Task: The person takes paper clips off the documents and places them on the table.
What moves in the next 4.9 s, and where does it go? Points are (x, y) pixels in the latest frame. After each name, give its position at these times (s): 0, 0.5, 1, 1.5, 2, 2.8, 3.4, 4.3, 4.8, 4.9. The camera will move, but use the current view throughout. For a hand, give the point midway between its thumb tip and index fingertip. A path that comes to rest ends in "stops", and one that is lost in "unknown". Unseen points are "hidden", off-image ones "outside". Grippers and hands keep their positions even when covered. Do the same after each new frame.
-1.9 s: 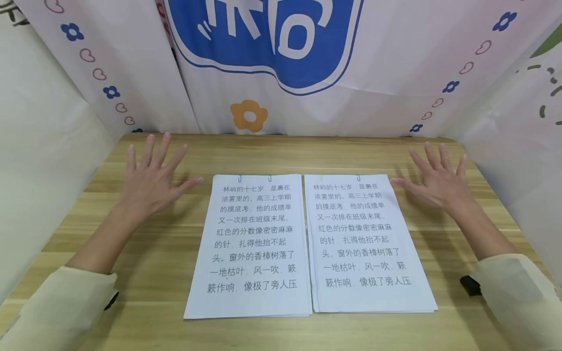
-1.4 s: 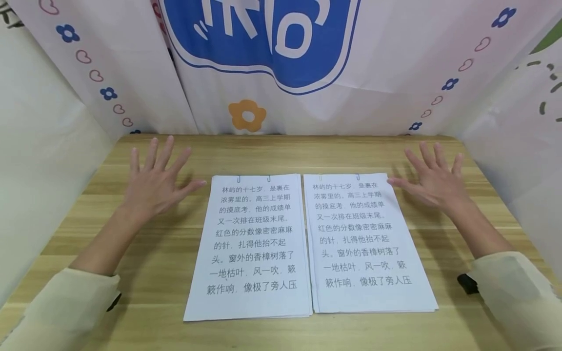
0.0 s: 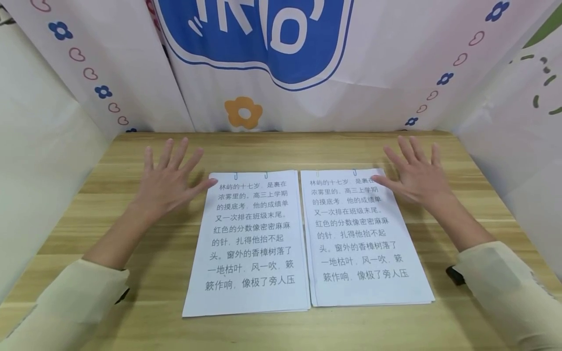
left hand: (201, 166) (211, 170) (216, 173) stops

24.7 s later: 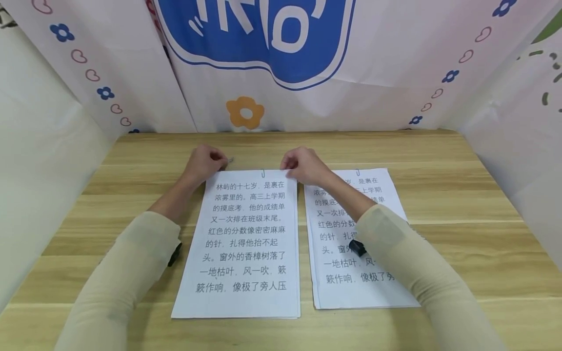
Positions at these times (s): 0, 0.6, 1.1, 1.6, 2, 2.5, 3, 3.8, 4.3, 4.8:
left hand: (219, 162) (218, 165) (218, 164) (217, 163) (219, 163) (228, 163) (250, 168) (256, 168) stops

